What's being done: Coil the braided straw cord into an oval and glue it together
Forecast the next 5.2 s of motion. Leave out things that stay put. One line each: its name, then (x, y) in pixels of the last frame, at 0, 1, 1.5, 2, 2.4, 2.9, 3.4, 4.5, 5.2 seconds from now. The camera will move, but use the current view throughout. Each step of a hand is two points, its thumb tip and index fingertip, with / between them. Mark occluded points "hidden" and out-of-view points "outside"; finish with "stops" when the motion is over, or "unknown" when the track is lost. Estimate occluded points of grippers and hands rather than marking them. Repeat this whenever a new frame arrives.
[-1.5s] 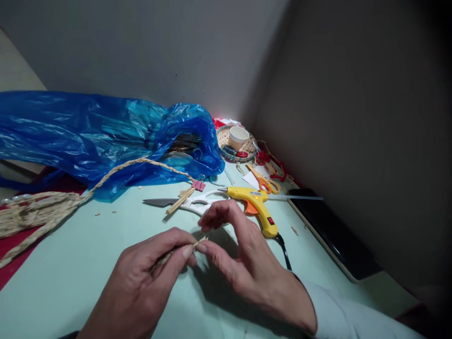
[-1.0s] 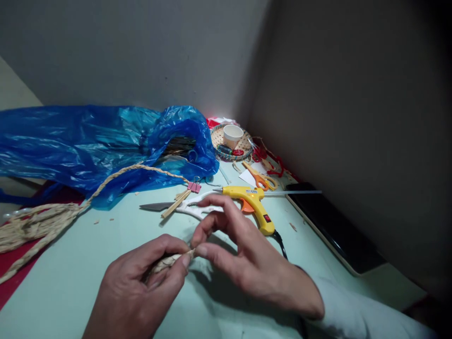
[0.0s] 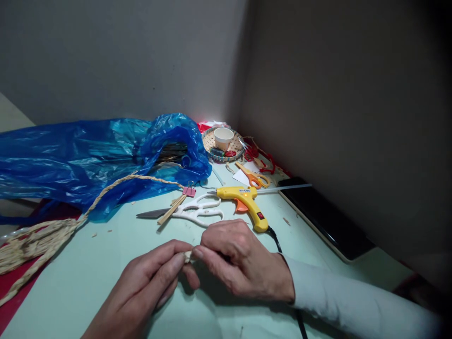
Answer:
braided straw cord: (188, 256) (177, 236) (180, 244) (171, 232) (127, 216) (121, 211) (129, 213) (132, 214) (137, 215)
left hand: (192, 252)/(194, 272) (181, 235)/(181, 255) unknown
right hand: (195, 252)/(217, 273) (202, 209)/(218, 235) (196, 226)/(199, 237) (202, 217)/(211, 238) (197, 225)/(201, 214) (204, 222)/(204, 226) (191, 212)/(178, 213) (211, 197)/(222, 203) (186, 238)/(195, 250)

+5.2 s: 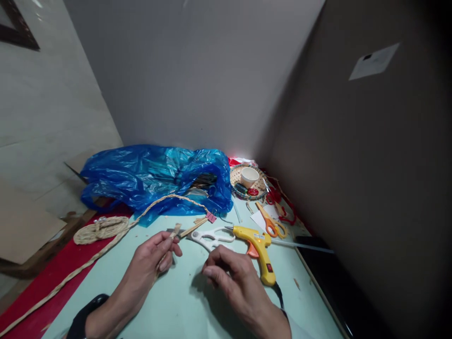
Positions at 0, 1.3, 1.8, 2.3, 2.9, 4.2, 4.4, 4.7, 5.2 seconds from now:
braided straw cord: (174, 234) (219, 229) (209, 238) (208, 234) (215, 235) (208, 237) (209, 238) (213, 240) (208, 238)
left hand: (179, 236)/(179, 242) (225, 231)/(227, 244) (224, 240)/(215, 254) (218, 233)/(215, 249) (218, 242)/(219, 249) (206, 233)/(205, 260) (208, 239)/(208, 250) (213, 252)/(214, 251) (214, 241)/(208, 257)
right hand: (204, 266)/(208, 280) (226, 217)/(222, 221) (217, 242)/(212, 226) (218, 241)/(209, 226) (220, 230)/(212, 225) (210, 238)/(209, 237) (209, 240)/(209, 239) (213, 239)/(215, 242) (228, 219)/(233, 228)

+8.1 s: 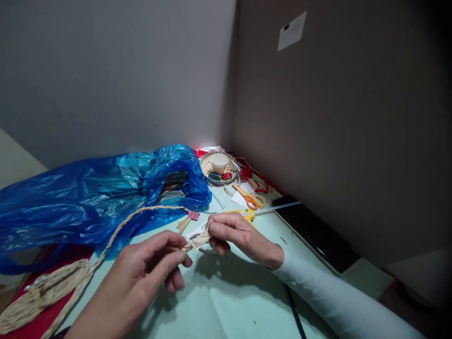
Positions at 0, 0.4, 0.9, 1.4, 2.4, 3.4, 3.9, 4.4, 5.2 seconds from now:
braided straw cord: (196, 241) (197, 233) (192, 228) (181, 222) (155, 207) (167, 208) (170, 209) stops
yellow hot glue gun: (247, 217) (247, 217) (247, 217) (244, 218) (258, 208) (225, 233) (222, 232) (222, 235) (227, 230)
right hand: (206, 225)/(217, 248) (203, 243)/(196, 221) (220, 200)/(212, 195) (244, 232)/(254, 233) (267, 221)/(258, 221) (225, 255)/(213, 245) (215, 245)/(212, 252) (212, 247)/(212, 247) (219, 244)/(216, 239)

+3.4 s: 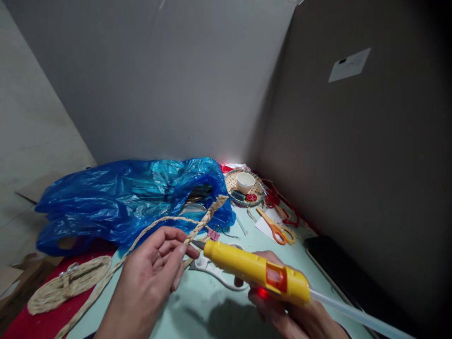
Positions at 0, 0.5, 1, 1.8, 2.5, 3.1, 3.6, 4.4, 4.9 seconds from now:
yellow hot glue gun: (256, 270) (257, 271) (257, 275) (263, 271) (268, 261) (270, 252) (262, 271) (266, 268) (272, 254)
left hand: (190, 241)/(185, 244) (194, 247)/(187, 253) (194, 244)/(188, 250) (195, 248)/(188, 251) stops
right hand: (255, 300)/(241, 282) (249, 287)/(242, 293) (247, 288)/(245, 287) (253, 286)/(250, 279) (261, 278)/(258, 270) (263, 270)/(261, 265) (256, 287)/(255, 288) (259, 286)/(256, 284) (264, 268)/(261, 265)

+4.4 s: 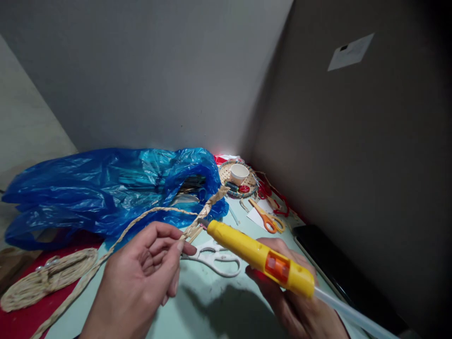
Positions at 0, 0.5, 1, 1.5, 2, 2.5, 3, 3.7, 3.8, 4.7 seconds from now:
braided straw cord: (194, 224) (196, 224) (197, 221) (192, 217) (193, 221) (208, 234) (217, 250) (221, 259) (221, 260) (221, 273)
yellow hot glue gun: (260, 256) (267, 242) (251, 252) (284, 227) (265, 236) (265, 243) (279, 244) stops
left hand: (192, 235)/(180, 243) (191, 236)/(180, 242) (194, 237)/(180, 242) (190, 233)/(178, 239) (193, 243)/(178, 231) (207, 257)/(191, 252) (217, 268)/(203, 264) (220, 267)/(206, 269) (221, 269)/(208, 272) (228, 282)/(220, 281)
right hand: (253, 273)/(250, 272) (259, 256)/(256, 254) (244, 270)/(248, 278) (276, 232)/(269, 241) (261, 227)/(252, 242) (259, 239)/(262, 250) (236, 251)/(217, 228) (232, 241)/(216, 231) (230, 242)/(216, 232) (226, 252)/(224, 245)

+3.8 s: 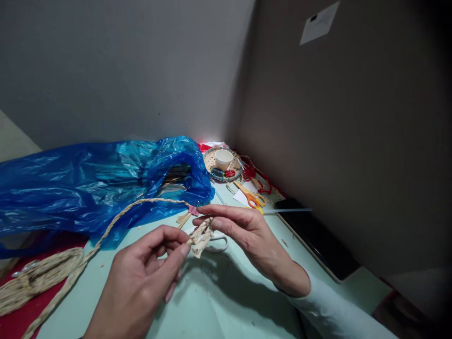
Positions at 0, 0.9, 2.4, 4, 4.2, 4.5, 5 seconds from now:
braided straw cord: (200, 235) (201, 247) (202, 243) (205, 237) (212, 241) (202, 235) (204, 231)
left hand: (199, 243)/(190, 248) (209, 254)/(201, 254) (202, 254)/(193, 256) unknown
right hand: (207, 219)/(195, 212) (204, 228)/(203, 223) (201, 245)/(198, 244) (199, 246)/(194, 235) (200, 247)/(200, 249) (204, 233)/(204, 232) (206, 234)/(205, 236)

